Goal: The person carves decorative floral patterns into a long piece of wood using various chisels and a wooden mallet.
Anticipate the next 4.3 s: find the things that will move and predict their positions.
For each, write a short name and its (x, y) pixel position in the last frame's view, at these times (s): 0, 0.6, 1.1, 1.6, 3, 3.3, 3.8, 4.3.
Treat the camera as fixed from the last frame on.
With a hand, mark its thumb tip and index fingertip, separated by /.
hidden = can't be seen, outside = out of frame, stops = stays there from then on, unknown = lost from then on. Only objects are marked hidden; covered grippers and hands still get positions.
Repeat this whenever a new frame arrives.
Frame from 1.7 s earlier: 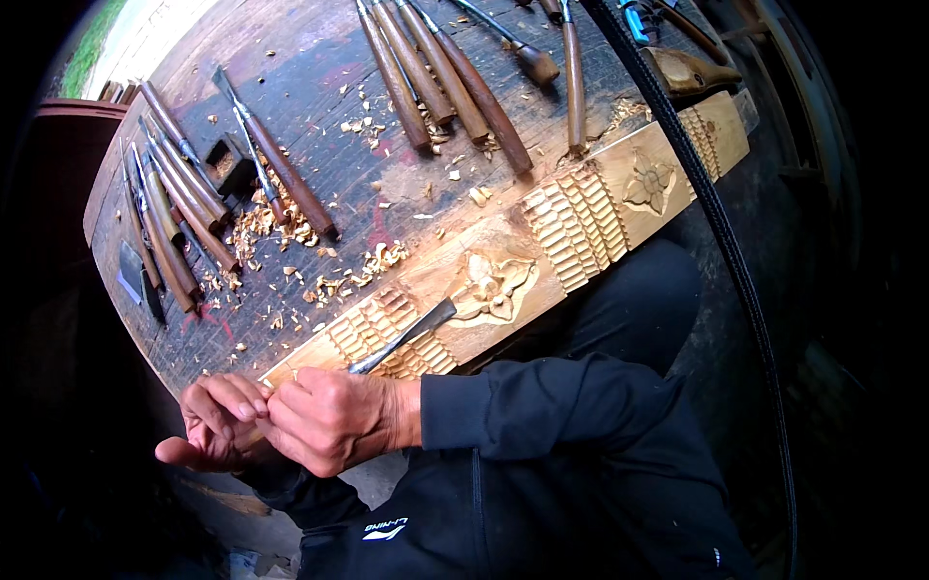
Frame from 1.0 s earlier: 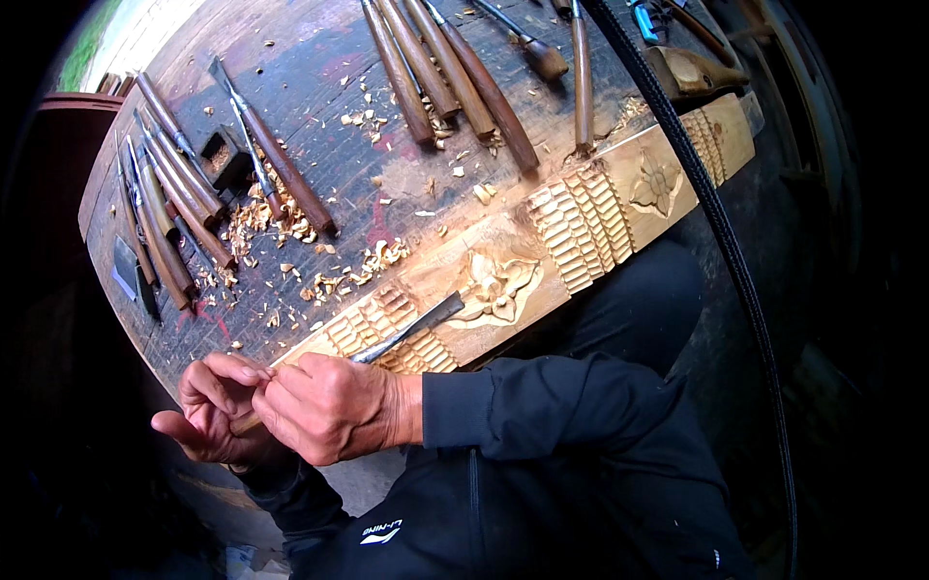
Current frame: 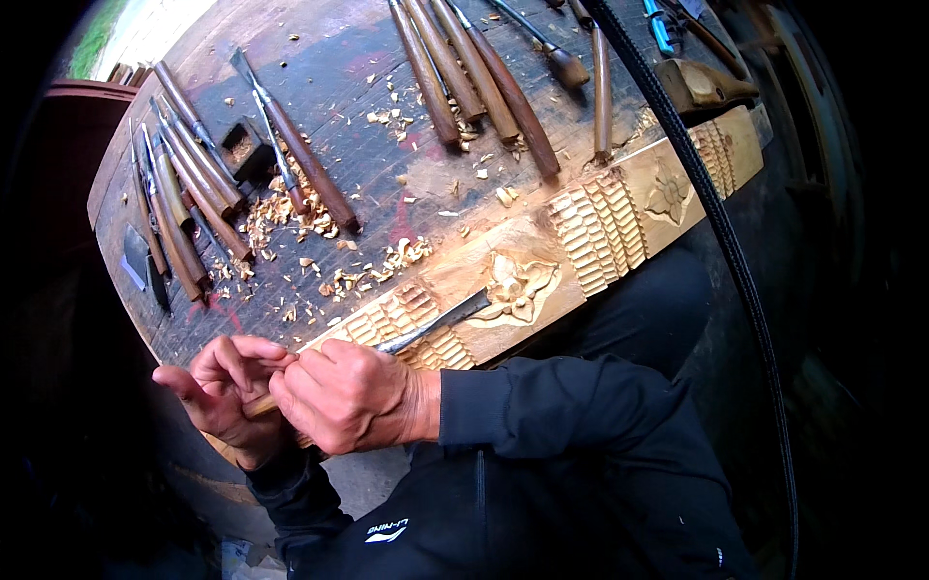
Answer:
wide flat chisel with light brown handle: (373, 352) (367, 351) (369, 355) (364, 356) (375, 349) (369, 363) (375, 390) (389, 402)
left hand: (152, 375)/(240, 391) (124, 410)/(228, 354) (117, 420)/(222, 352) (146, 405)/(268, 377) (109, 463)/(229, 356) (132, 449)/(228, 367) (195, 489)/(253, 413) (272, 512)/(313, 429)
right hand: (304, 402)/(294, 378) (298, 400)/(284, 373) (301, 410)/(277, 378) (289, 411)/(288, 393) (296, 408)/(275, 378) (297, 418)/(274, 388) (317, 451)/(295, 418) (333, 469)/(330, 449)

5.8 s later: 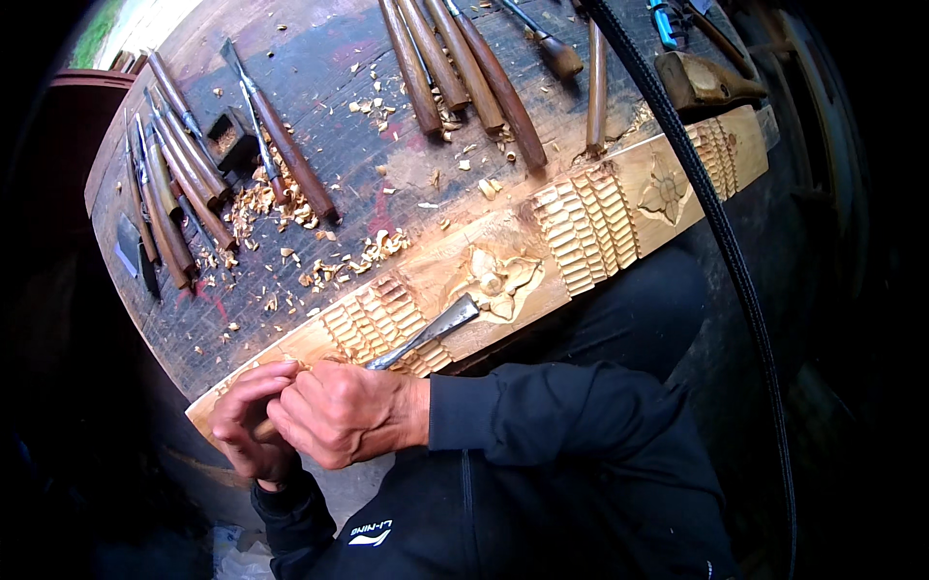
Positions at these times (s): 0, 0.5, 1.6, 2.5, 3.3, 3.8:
left hand: (212, 438)/(282, 381) (200, 480)/(285, 399) (214, 424)/(285, 394) (205, 418)/(284, 396) (207, 433)/(278, 404) (213, 402)/(280, 397)

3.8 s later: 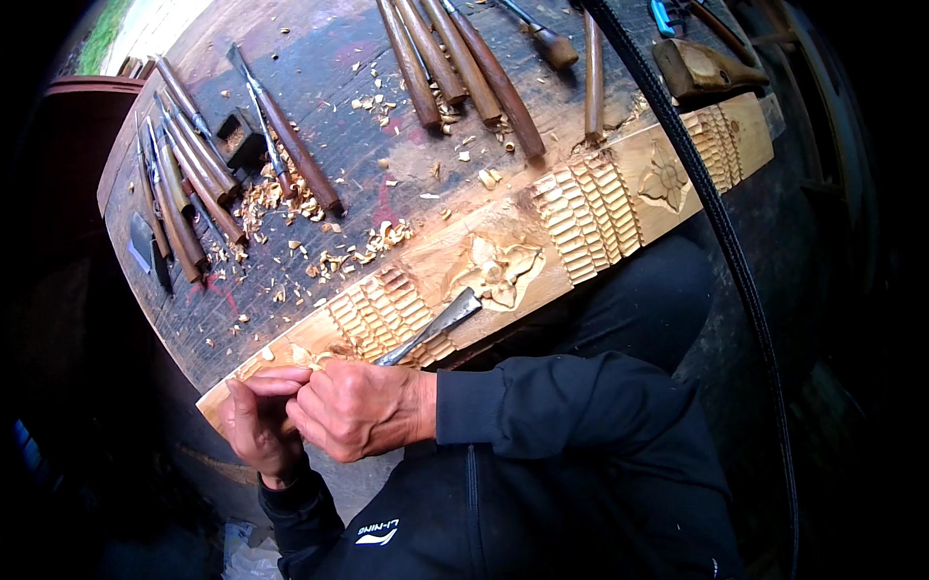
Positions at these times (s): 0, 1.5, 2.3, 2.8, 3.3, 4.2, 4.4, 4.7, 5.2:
wide flat chisel with light brown handle: (377, 364) (379, 364) (370, 366) (375, 360) (459, 442) (477, 463) (467, 453) (467, 450) (456, 430)
left hand: (222, 392)/(289, 388) (175, 417)/(284, 381) (142, 481)/(269, 400) (145, 539)/(188, 372) (299, 389)/(301, 355) (495, 348)/(466, 303) (508, 341)/(485, 279) (502, 381)/(469, 365) (364, 398)/(352, 376)
right hand: (315, 418)/(325, 404) (308, 430)/(315, 414) (291, 442)/(273, 416) (298, 438)/(282, 411) (390, 510)/(367, 491) (404, 544)/(389, 519) (408, 524)/(385, 504) (412, 514)/(386, 501) (402, 486)/(377, 472)

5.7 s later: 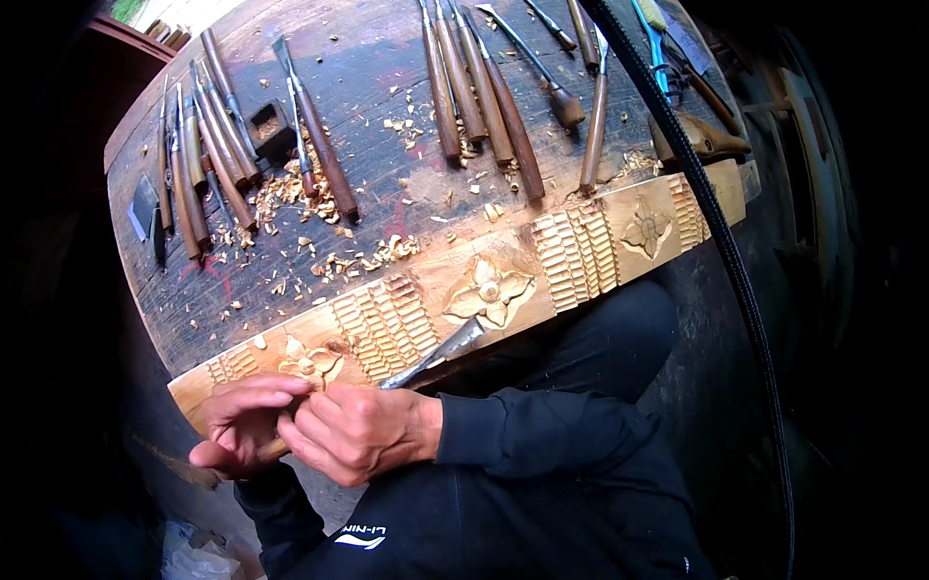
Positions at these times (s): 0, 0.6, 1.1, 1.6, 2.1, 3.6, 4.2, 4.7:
wide flat chisel with light brown handle: (377, 389) (356, 370) (360, 364) (366, 361) (363, 357) (360, 362) (375, 356) (376, 356)
left hand: (188, 467)/(286, 397) (206, 493)/(241, 404) (214, 456)/(260, 379) (221, 467)/(250, 374) (234, 447)/(239, 363) (240, 439)/(254, 364) (240, 465)/(252, 371) (244, 464)/(244, 363)
right hand: (312, 438)/(295, 413) (289, 418)/(287, 396) (287, 412)/(295, 394) (291, 408)/(298, 388) (285, 399)/(291, 380) (287, 407)/(296, 388) (299, 404)/(306, 388) (304, 405)/(307, 385)

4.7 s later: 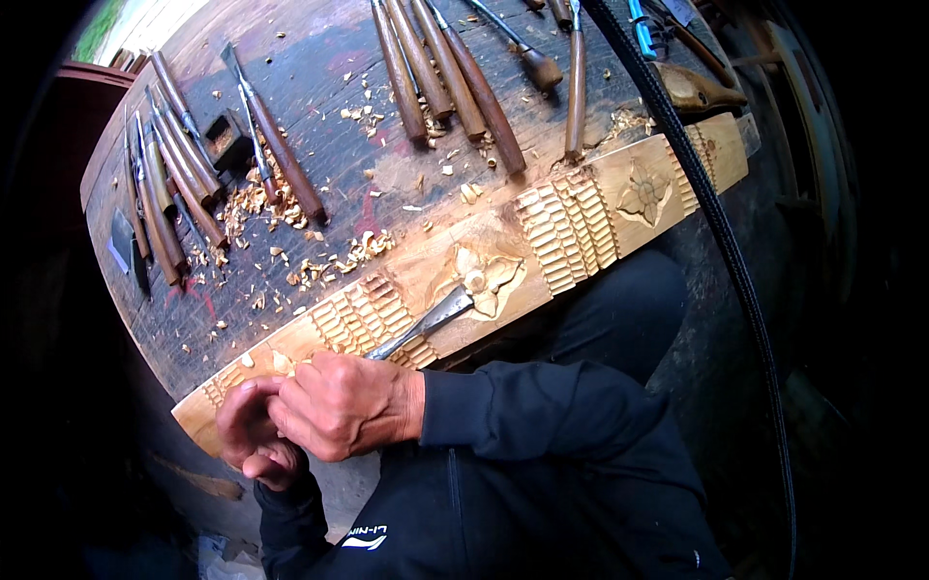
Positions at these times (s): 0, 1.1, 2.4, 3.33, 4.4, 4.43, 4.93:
wide flat chisel with light brown handle: (369, 358) (426, 436) (455, 443) (353, 101) (346, 114) stops
left hand: (249, 485)/(238, 382) (229, 432)/(243, 384) (387, 373)/(385, 358) (334, 116)/(330, 83) (270, 152)/(258, 137) stops
right hand: (301, 418)/(301, 398) (362, 492)/(342, 465) (524, 488)/(530, 480) (368, 218)/(364, 177) (523, 96)/(523, 83) (522, 96)/(522, 83) (515, 100)/(512, 88)

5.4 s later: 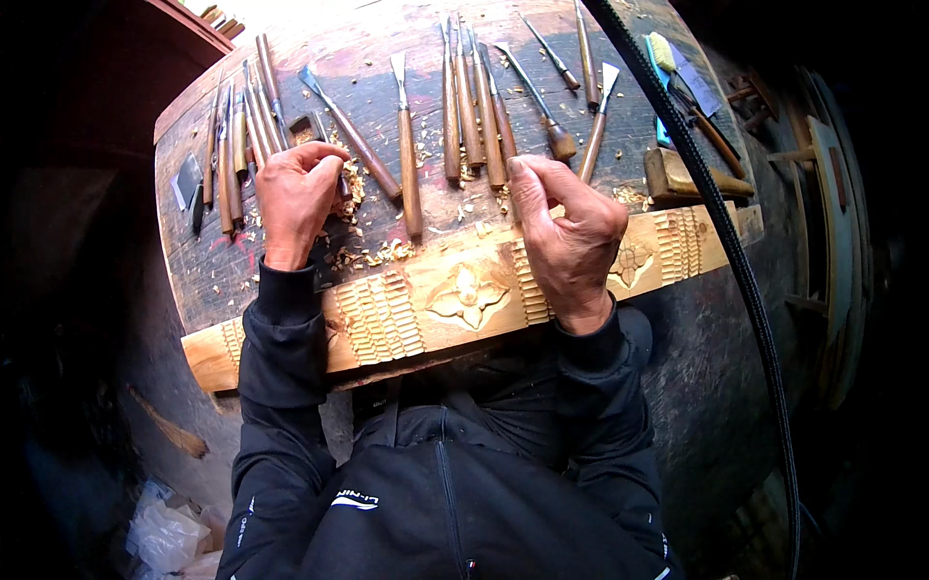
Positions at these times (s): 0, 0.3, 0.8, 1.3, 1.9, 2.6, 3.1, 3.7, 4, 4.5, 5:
thin gouge with short reddish handle: (331, 157) (287, 123) (238, 184) (239, 179) (532, 406) (527, 367) (530, 344) (524, 346) (524, 345) (523, 340) (529, 349)
left hand: (331, 157)/(345, 154) (328, 144)/(334, 141) (253, 183)/(253, 167) (253, 158)/(257, 155) (534, 438)/(527, 431) (567, 410)/(614, 392) (578, 387)/(619, 356) (579, 384)/(616, 355) (582, 381)/(613, 350) (584, 369)/(606, 338) (581, 384)/(606, 355)
right hand: (519, 172)/(521, 161) (511, 180)/(513, 171) (492, 186)/(496, 180) (483, 189)/(482, 183) (563, 402)/(519, 383) (545, 399)/(547, 387) (540, 390)/(559, 369) (535, 391)/(554, 362) (536, 388)/(552, 368) (545, 378)/(560, 360) (541, 391)/(561, 374)

